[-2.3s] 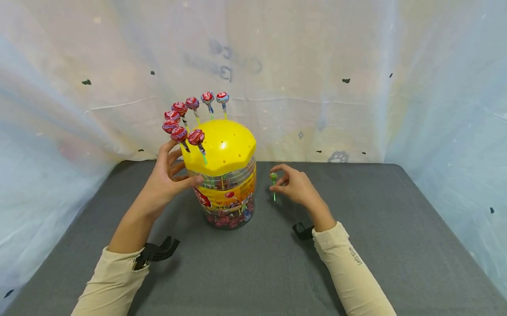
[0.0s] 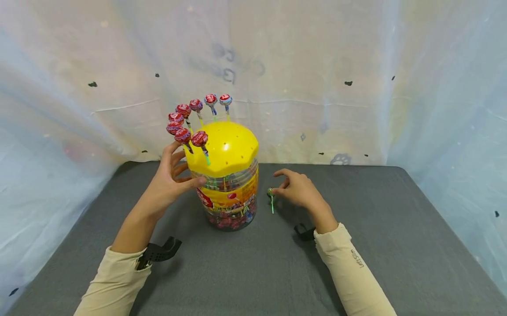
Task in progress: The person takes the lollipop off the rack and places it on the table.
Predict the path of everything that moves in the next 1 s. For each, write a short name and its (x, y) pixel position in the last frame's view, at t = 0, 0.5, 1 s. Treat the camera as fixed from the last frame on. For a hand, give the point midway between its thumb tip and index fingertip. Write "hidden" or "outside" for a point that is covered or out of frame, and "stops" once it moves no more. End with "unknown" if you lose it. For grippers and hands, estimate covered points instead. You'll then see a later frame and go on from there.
right hand: (269, 185) (262, 162) (251, 164)

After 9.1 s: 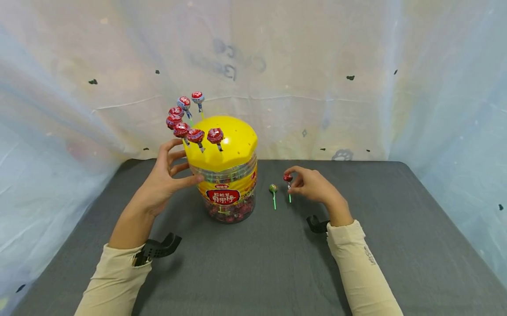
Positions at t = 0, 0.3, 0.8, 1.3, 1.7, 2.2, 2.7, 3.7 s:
red lollipop with green stick: (288, 181) (287, 184) (286, 190) (285, 191) stops

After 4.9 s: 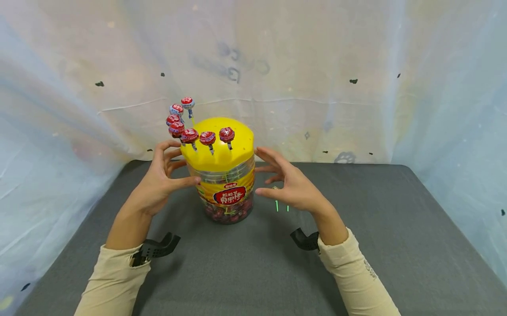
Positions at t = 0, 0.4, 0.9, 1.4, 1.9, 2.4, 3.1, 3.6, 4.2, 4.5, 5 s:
red lollipop with yellow stick: (227, 138) (227, 138) (227, 138) (227, 138) (227, 137) (232, 133) (263, 158) (274, 174) (285, 171) (288, 171) (292, 175)
right hand: (253, 169) (252, 168) (239, 152) (221, 144) (220, 141) (226, 137) (257, 163) (269, 179) (279, 175) (283, 174) (286, 180)

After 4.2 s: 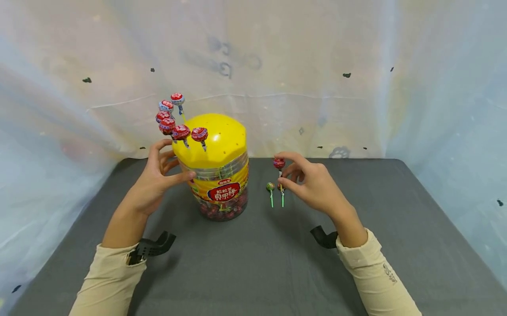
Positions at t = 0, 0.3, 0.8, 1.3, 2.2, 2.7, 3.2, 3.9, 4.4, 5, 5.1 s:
red lollipop with yellow stick: (280, 167) (283, 167) (286, 171) (289, 171) (295, 178) (297, 183) (298, 188) stops
right hand: (274, 171) (277, 170) (280, 176) (284, 176) (291, 182) (293, 185) (294, 190) (294, 190) (296, 188) (294, 180) (289, 180)

